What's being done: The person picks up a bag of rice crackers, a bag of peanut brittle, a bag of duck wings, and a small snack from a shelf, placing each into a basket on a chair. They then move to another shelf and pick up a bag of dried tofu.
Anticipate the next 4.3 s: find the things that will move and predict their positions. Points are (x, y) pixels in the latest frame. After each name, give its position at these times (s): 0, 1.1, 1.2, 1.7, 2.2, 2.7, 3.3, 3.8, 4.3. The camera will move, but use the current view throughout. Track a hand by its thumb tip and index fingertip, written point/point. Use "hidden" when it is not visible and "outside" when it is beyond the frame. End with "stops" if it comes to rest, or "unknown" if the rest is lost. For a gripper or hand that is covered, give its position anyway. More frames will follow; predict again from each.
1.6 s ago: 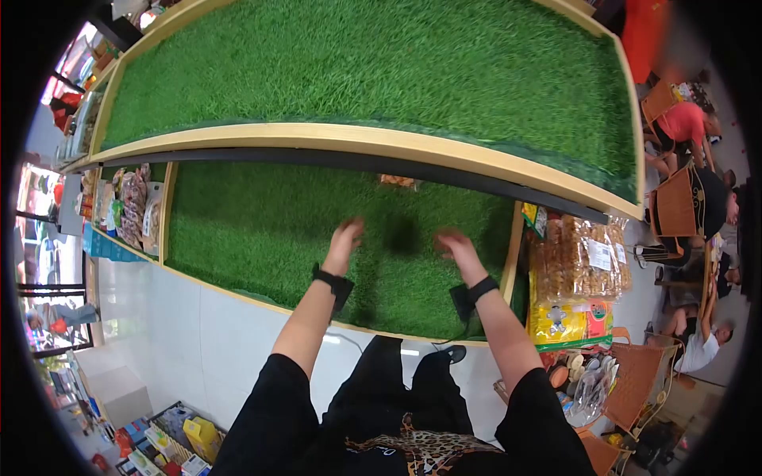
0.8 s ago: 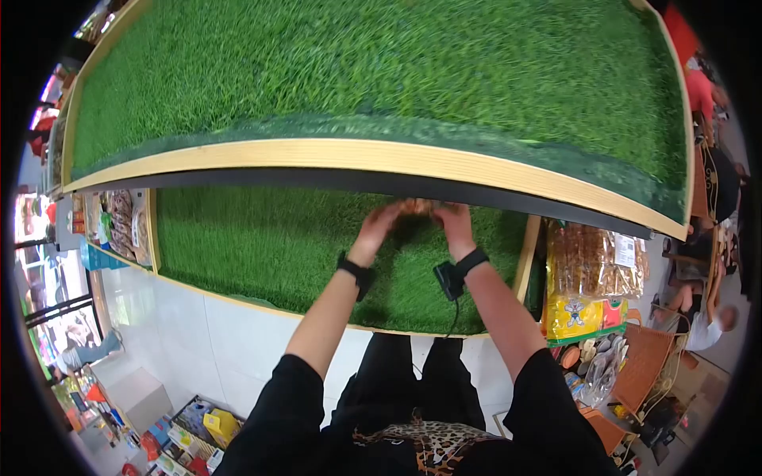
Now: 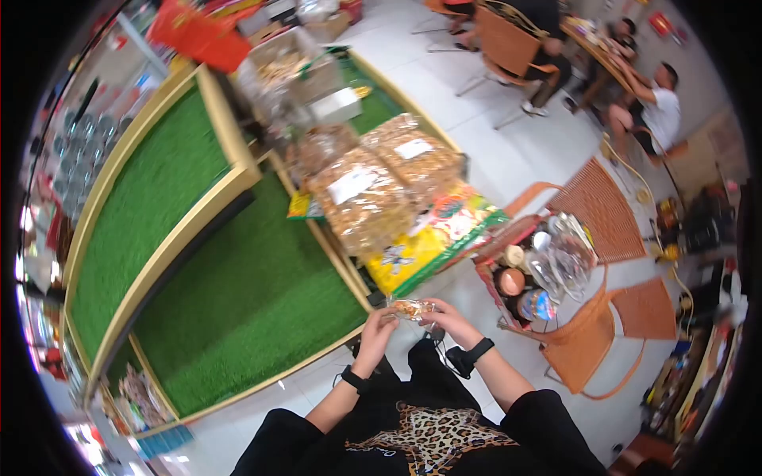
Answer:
small clear-wrapped brown snack: (411, 309) (501, 269) (495, 273) hidden hidden hidden hidden hidden hidden
left hand: (395, 321)/(396, 312) (488, 316)/(479, 312) (483, 317)/(473, 312) (450, 323)/(442, 321) (363, 372)/(359, 359) (259, 461)/(252, 450) outside outside outside
right hand: (423, 315)/(419, 302) (499, 271)/(500, 271) (491, 275)/(492, 279) (487, 275)/(492, 268) (484, 291)/(483, 296) (326, 384)/(324, 379) (226, 449)/(225, 447) (172, 450)/(173, 450) (173, 453)/(174, 451)

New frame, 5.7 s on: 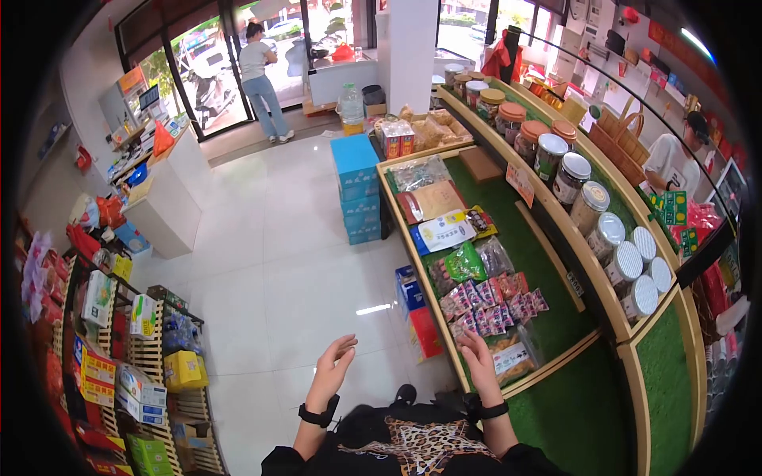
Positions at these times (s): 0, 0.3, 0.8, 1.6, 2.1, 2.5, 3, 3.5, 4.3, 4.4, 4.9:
left hand: (353, 351)/(353, 337) (377, 325)/(378, 314) (337, 230)/(341, 224) (333, 162)/(335, 160) (375, 143)/(378, 143) (407, 140)/(411, 142) (411, 129)/(417, 132) (403, 143)/(405, 150) (404, 157)/(403, 164) (405, 159)/(404, 166) (403, 161)/(400, 161)
right hand: (462, 349)/(466, 331) (472, 332)/(474, 318) (423, 245)/(427, 236) (416, 179)/(421, 178) (435, 173)/(438, 178) (447, 199)/(452, 207) (407, 185)/(412, 194) (409, 163)/(413, 169) (407, 186)/(414, 200) (411, 188)/(413, 198) (406, 167)/(406, 168)

